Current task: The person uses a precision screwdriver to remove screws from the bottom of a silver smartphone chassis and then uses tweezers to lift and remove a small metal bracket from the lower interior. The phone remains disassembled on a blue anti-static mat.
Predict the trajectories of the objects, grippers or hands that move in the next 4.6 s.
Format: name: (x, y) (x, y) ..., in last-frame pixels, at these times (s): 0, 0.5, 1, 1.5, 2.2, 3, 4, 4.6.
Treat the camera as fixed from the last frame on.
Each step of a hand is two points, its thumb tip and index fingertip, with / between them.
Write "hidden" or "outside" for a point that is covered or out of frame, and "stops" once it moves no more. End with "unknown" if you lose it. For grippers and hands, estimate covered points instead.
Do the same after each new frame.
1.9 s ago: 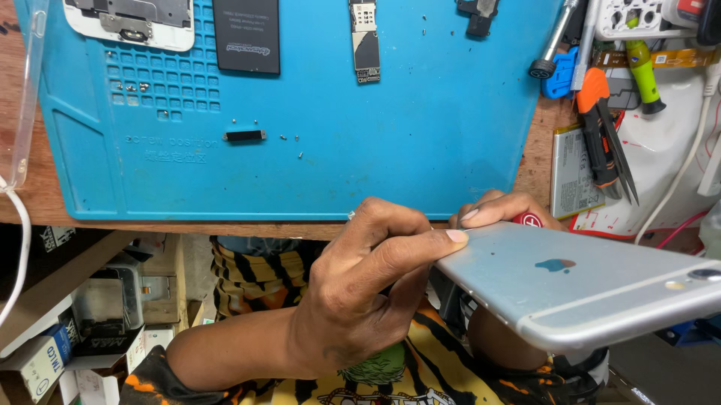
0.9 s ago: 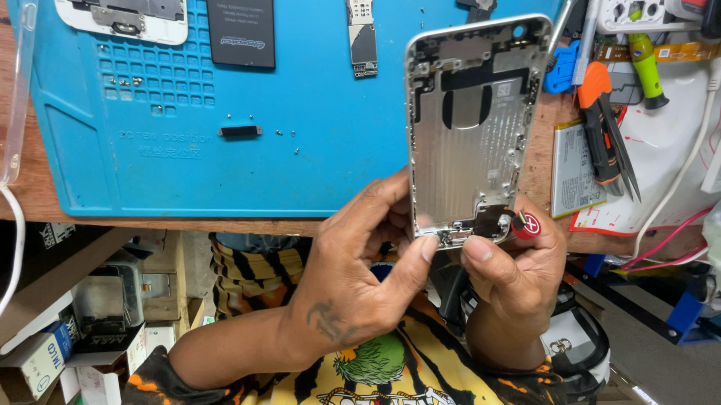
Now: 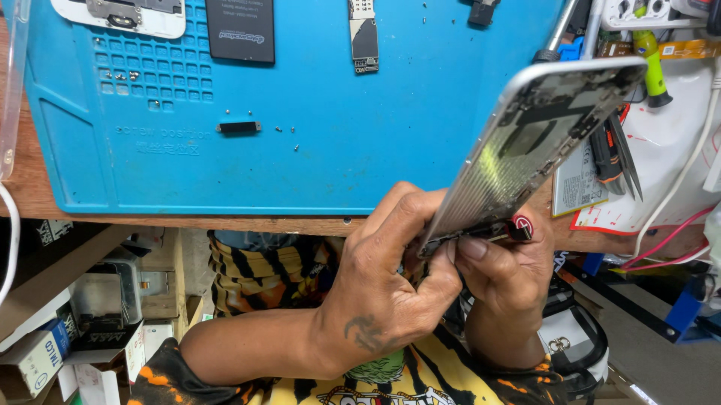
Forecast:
silver smartphone chassis: (520, 152) (594, 215) (606, 235) (543, 154) (489, 132) (476, 135) (470, 149) (491, 151)
silver precision screwdriver with red cap: (517, 230) (519, 228) (522, 227) (524, 226) (529, 232) (523, 235) (533, 243) (544, 271)
left hand: (450, 247)/(464, 203) (456, 274)/(495, 216) (469, 277)/(505, 227) (448, 252)/(474, 198) (450, 242)/(453, 193) (446, 243)/(430, 213) (442, 225)/(411, 125) (449, 230)/(438, 142)
right hand: (478, 242)/(466, 222) (488, 237)/(490, 243) (512, 241)/(492, 237) (482, 237)/(470, 214) (489, 241)/(469, 225) (477, 238)/(461, 217) (512, 252)/(476, 249) (509, 272)/(485, 259)

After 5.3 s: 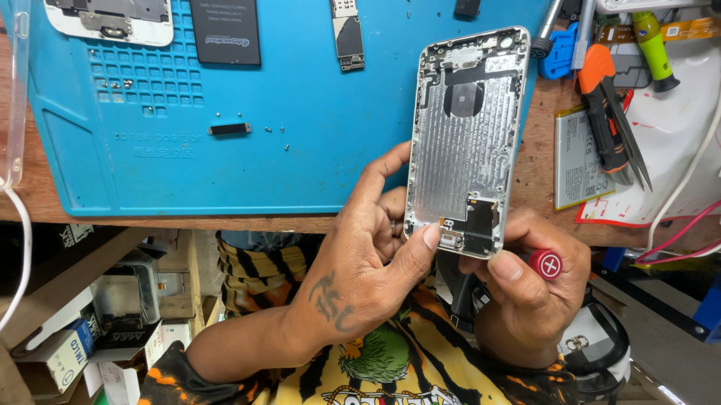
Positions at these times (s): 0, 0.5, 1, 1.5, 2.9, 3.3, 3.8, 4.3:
silver smartphone chassis: (464, 143) (451, 140) (445, 144) (466, 143) (558, 321) (532, 328) (531, 143) (454, 134)
silver precision screwdriver with red cap: (543, 263) (545, 250) (543, 244) (541, 241) (557, 251) (558, 251) (550, 234) (660, 243)
left hand: (438, 232)/(419, 149) (437, 231)/(399, 151) (438, 236)/(397, 152) (442, 247)/(407, 149) (431, 247)/(453, 224) (427, 245)/(452, 226) (437, 238)/(437, 185) (430, 235)/(402, 121)
right hand: (509, 259)/(483, 248) (512, 247)/(486, 248) (513, 245)/(486, 248) (497, 243)/(496, 240) (501, 273)/(506, 221) (493, 258)/(514, 224) (489, 235)/(501, 219) (634, 281)/(669, 265)

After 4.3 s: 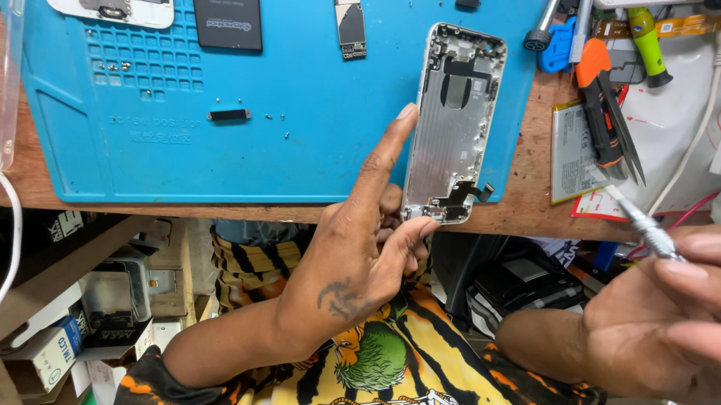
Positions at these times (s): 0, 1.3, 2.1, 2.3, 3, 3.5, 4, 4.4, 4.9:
silver smartphone chassis: (453, 126) (435, 120) stops
silver precision screwdriver with red cap: (653, 236) (505, 245) (512, 236) (517, 235) (545, 248) (505, 240) (468, 240) (498, 238) (514, 246)
left hand: (428, 226)/(402, 112) (393, 220)/(405, 200) (413, 214)/(408, 195) (417, 217)/(414, 191) (395, 186)/(402, 180) (372, 184)/(390, 156) (402, 211)/(407, 196) (413, 216)/(419, 180) (423, 223)/(416, 196)
right hand: (628, 273)/(663, 258) (464, 241)/(551, 234) (470, 239)/(537, 229) (476, 244)/(569, 223) (516, 236)/(628, 228) (480, 235)/(561, 223) (439, 256)/(516, 235) (457, 250)/(536, 228) (479, 239)/(568, 234)

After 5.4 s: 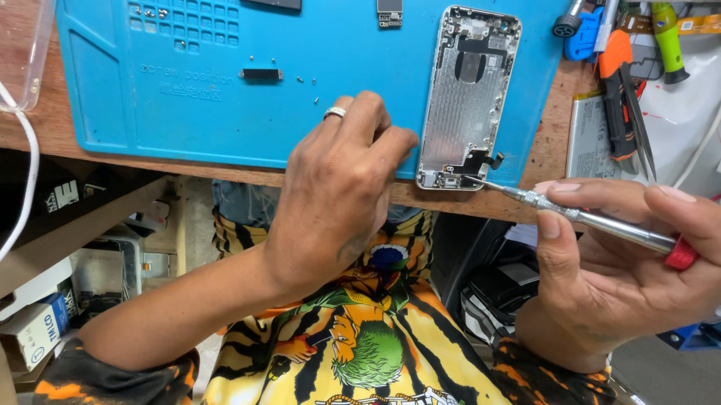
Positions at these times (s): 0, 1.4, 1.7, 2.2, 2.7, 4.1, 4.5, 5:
silver precision screwdriver with red cap: (591, 220) (572, 222) (571, 221) (568, 205) (557, 201) stops
left hand: (381, 156)/(397, 149) (442, 178)/(432, 169) (443, 181)/(440, 171) (452, 180)/(453, 172) (460, 179)/(453, 173) (461, 179)/(454, 175) (469, 177)/(456, 175) (469, 183)/(458, 177)
right hand: (541, 214)/(638, 212) (551, 215)/(633, 211) (549, 215)/(629, 211) (547, 208)/(621, 199) (540, 200)/(609, 188) stops

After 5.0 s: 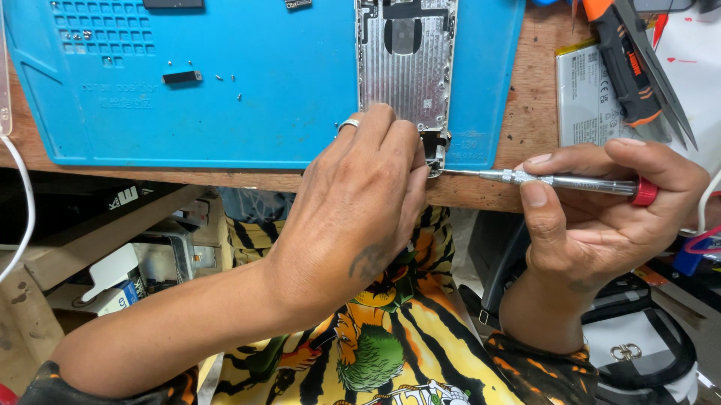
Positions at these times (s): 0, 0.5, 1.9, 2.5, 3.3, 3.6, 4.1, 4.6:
left hand: (423, 170)/(408, 164) (397, 169)/(384, 159) (401, 157)/(400, 160) (403, 161)/(402, 159) (398, 171)/(399, 155) (398, 167)/(400, 154) (403, 163)/(397, 160) (403, 163)/(397, 154)

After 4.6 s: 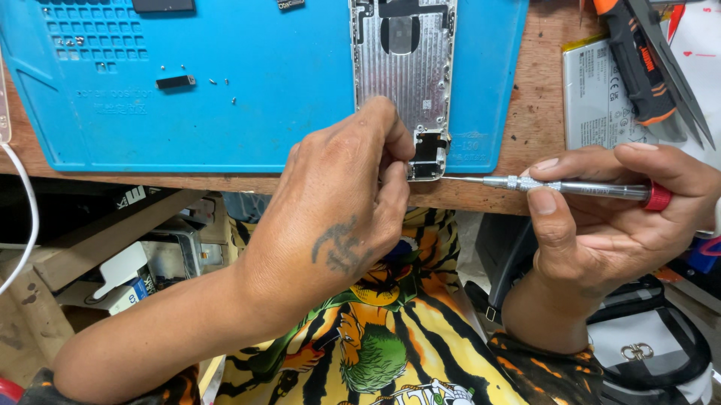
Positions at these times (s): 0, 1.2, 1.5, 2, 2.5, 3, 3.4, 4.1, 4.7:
left hand: (401, 165)/(395, 156) (404, 162)/(398, 153) (401, 162)/(395, 156) (400, 165)/(394, 158) (398, 166)/(395, 155) (401, 164)/(398, 153) (401, 157)/(402, 147) (401, 153)/(405, 130) (401, 163)/(416, 126)

